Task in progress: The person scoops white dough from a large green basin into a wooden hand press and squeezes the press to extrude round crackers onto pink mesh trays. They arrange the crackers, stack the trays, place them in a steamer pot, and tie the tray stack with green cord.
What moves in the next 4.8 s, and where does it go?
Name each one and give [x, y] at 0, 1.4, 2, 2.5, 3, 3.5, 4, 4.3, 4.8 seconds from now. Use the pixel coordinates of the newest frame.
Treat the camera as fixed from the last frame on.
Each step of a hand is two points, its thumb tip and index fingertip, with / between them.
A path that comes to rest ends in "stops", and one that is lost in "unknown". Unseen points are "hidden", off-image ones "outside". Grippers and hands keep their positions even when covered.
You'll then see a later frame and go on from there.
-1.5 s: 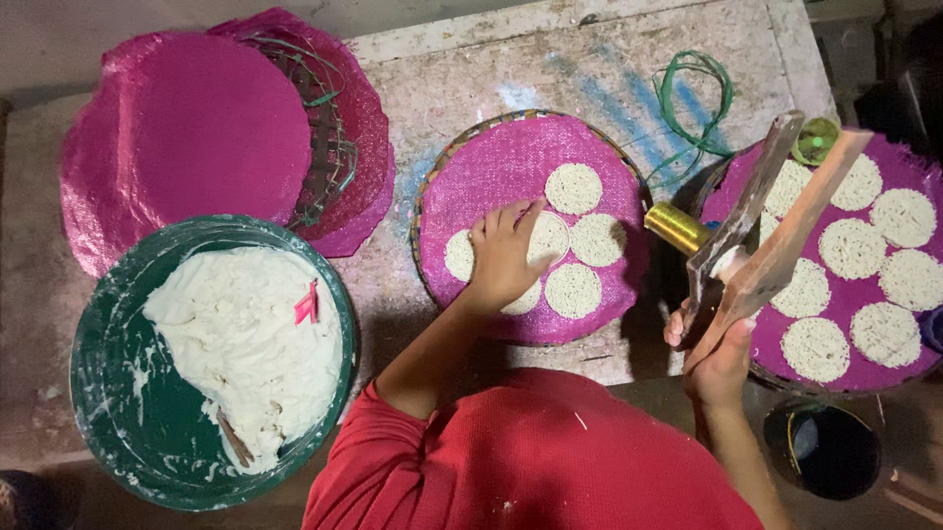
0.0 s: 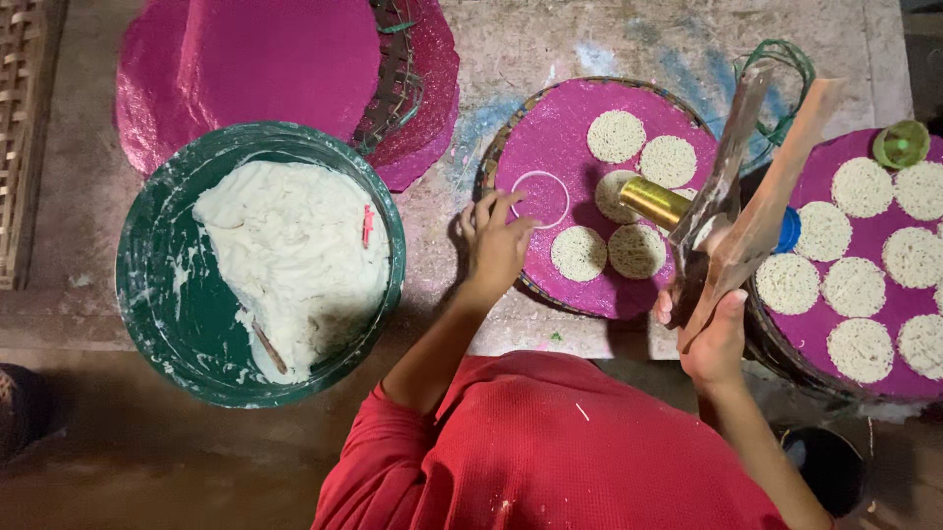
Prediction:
wooden hand press with brass barrel: [722, 224] [553, 164] [591, 155] [454, 410] [183, 368] [105, 288] [101, 299] [94, 296] [172, 278]
wooden-handled knife: [268, 346] [268, 346] [268, 346] [268, 346] [250, 332] [233, 319] [217, 299] [208, 287] [176, 237]
left hand: [531, 232]/[538, 225] [444, 111]/[473, 127] [488, 125]/[508, 150] [449, 388]/[449, 383] [128, 405]/[149, 364] [150, 296]/[142, 293] [141, 289]/[80, 284] [130, 289]/[74, 284] [205, 286]/[141, 245]
right hand: [750, 296]/[689, 260] [606, 173]/[623, 194] [663, 170]/[670, 183] [526, 413]/[491, 316] [325, 261]/[304, 242] [254, 325]/[269, 304] [254, 256]/[263, 250] [264, 286]/[271, 279] [213, 219]/[245, 208]

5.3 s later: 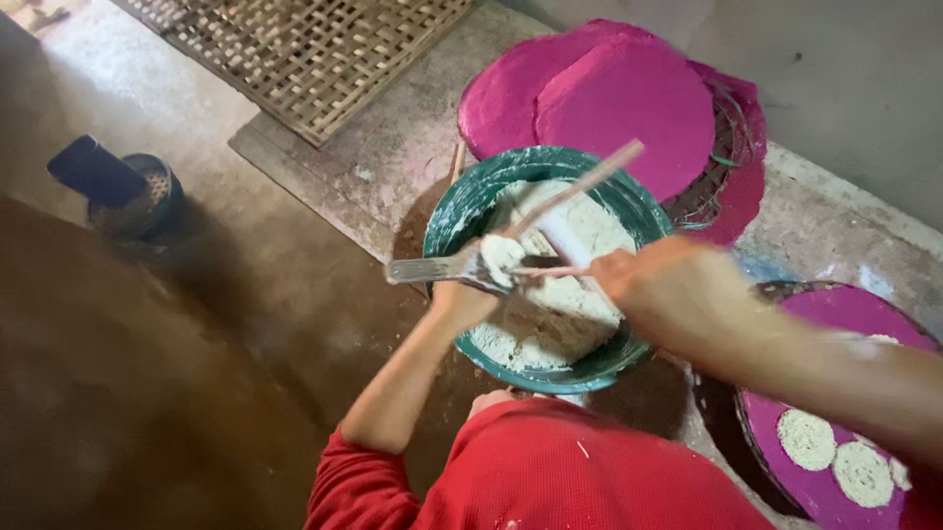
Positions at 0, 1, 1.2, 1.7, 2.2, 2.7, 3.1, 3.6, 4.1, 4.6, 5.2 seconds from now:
wooden hand press with brass barrel: [508, 247] [511, 243] [514, 244] [465, 208] [437, 168] [809, 393] [928, 494] outside [874, 390] [873, 389] outside
wooden-handled knife: [557, 271] [572, 237] [559, 251] [534, 219] [507, 280] [477, 335] stops
left hand: [518, 276]/[522, 252] [519, 256]/[511, 199] [525, 254]/[523, 214] [489, 233]/[474, 208] [460, 211]/[455, 195] [706, 422]/[720, 383] [899, 497]/[934, 460] outside [815, 270]/[832, 297] [807, 285]/[841, 313] [765, 418]/[805, 360]
right hand: [631, 282]/[629, 279] [659, 248]/[641, 235] [650, 261]/[635, 252] [583, 256]/[572, 225] [547, 300]/[531, 275] outside outside outside [919, 453]/[889, 494] [938, 456]/[900, 490] outside

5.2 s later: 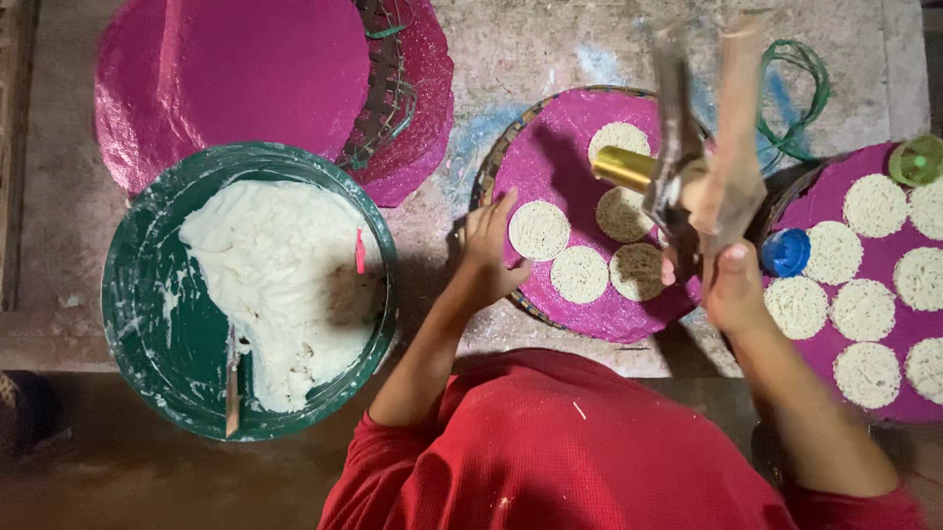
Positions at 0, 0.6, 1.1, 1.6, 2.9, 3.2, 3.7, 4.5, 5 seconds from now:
wooden hand press with brass barrel: [693, 174] [789, 233] [788, 229] [600, 182] [558, 141] [557, 120] [571, 115] [690, 125] [757, 173]
clear plastic ring mold: [539, 231] [539, 232] [549, 162] hidden [548, 167] stops
left hand: [527, 258]/[509, 194] [543, 271]/[527, 188] [552, 201]/[537, 109] [455, 67]/[528, 61] [461, 68]/[475, 79] [464, 46]/[479, 59] [471, 88]/[515, 121] [510, 207]/[527, 183] [563, 203]/[524, 117]
right hand: [738, 255]/[673, 244] [810, 313]/[744, 254] [806, 315]/[745, 259] [667, 185]/[646, 240] [610, 142]/[631, 183] [617, 118]/[631, 150] [630, 124]/[645, 161] [734, 188]/[678, 216] [788, 233]/[720, 242]

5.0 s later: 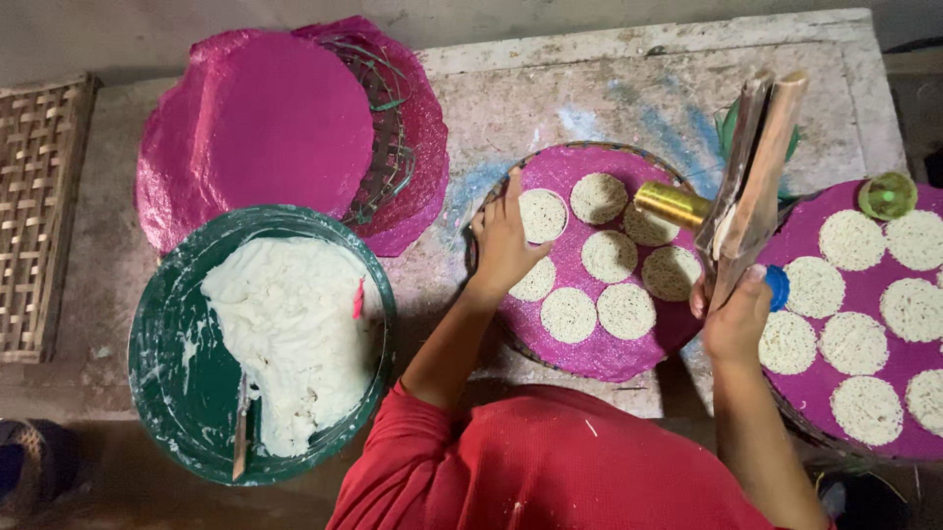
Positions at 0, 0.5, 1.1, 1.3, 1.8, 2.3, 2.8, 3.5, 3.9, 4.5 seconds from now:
wooden hand press with brass barrel: [732, 213] [758, 212] [382, 186] [394, 212] stops
clear plastic ring mold: [539, 215] [472, 196] [443, 361] [446, 369] stops
pink mesh tray with crackers: [592, 261] [592, 261] [592, 261] [592, 261] [597, 271] [584, 275] [808, 304] [904, 350] [924, 364] [924, 364]
green cord loop: hidden hidden hidden hidden hidden hidden hidden hidden [877, 488] outside
left hand: [554, 247]/[512, 172] [507, 231]/[429, 181] [470, 370]/[444, 326] [463, 379]/[437, 337] [508, 258]/[496, 226] [471, 255]/[478, 241] [629, 238]/[632, 206] [743, 251]/[746, 222] [689, 284]/[699, 261] [634, 422]/[640, 399]
right hand: [765, 268]/[706, 279] [784, 277]/[723, 274] [401, 216]/[419, 197] [425, 228]/[415, 210] [581, 219]/[551, 203] [680, 351]/[677, 334] [902, 446]/[910, 424] outside [919, 497]/outside outside

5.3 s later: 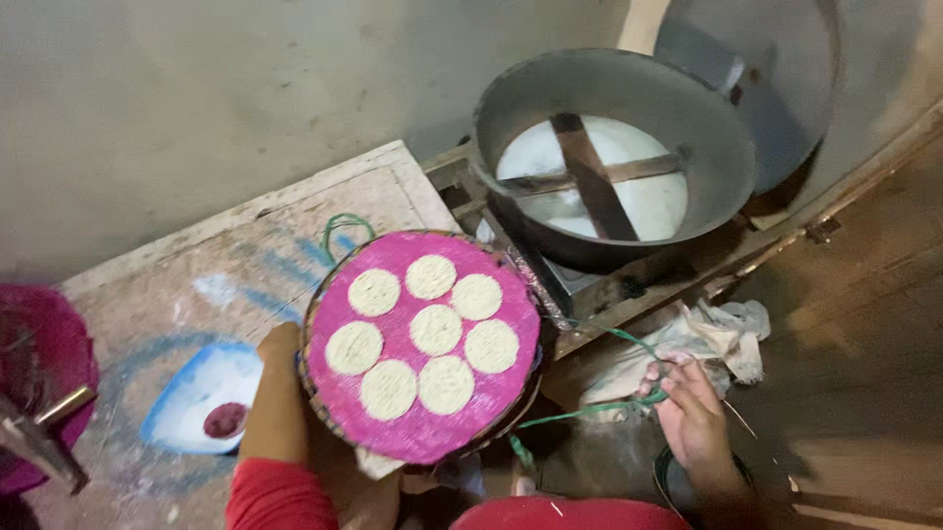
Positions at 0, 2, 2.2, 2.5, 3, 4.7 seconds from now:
pink mesh tray with crackers: [421, 346] hidden [567, 102] [566, 143] [548, 154] [548, 154]
stack of pink mesh trays: hidden hidden [603, 201] [616, 218] [607, 228] [607, 228]
green cord loop: [345, 236] hidden [437, 77] [463, 70] [384, 163] [449, 206]
green cord loop: [619, 386] hidden [789, 2] [783, 25] [780, 120] hidden

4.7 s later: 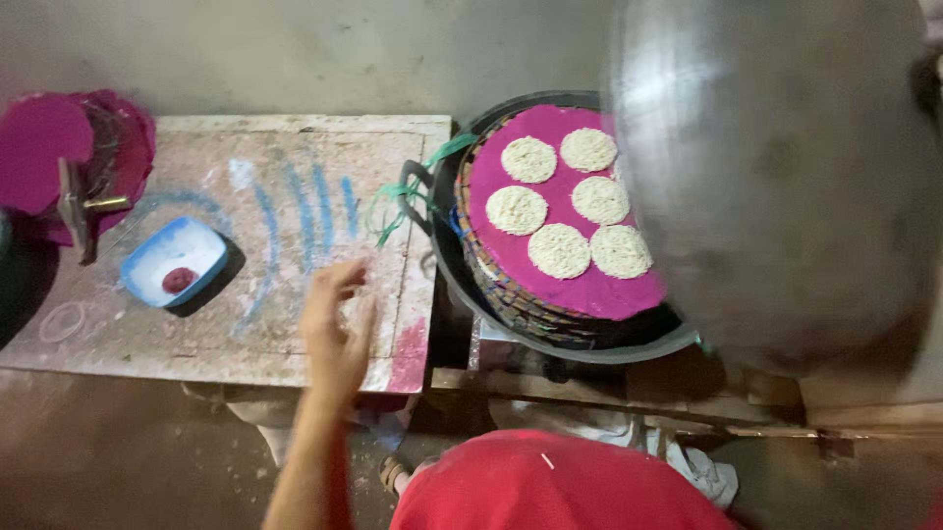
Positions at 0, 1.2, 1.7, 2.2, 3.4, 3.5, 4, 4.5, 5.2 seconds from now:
domed metal lid: hidden [586, 218] [581, 222] [582, 231] [595, 242] [596, 242] [595, 236] [589, 235] [595, 240]
large metal steamer pot: [567, 228] [567, 228] [567, 228] [567, 228] [597, 252] [597, 252] [597, 245] [591, 243] [595, 268]
left hand: [377, 300]/[365, 268] [482, 304]/[456, 262] [492, 313]/[455, 270] [404, 260]/[373, 230] [398, 220]/[399, 211] [399, 221]/[400, 211] [403, 213]/[408, 209] [394, 223]/[393, 218] [409, 227]/[411, 223]

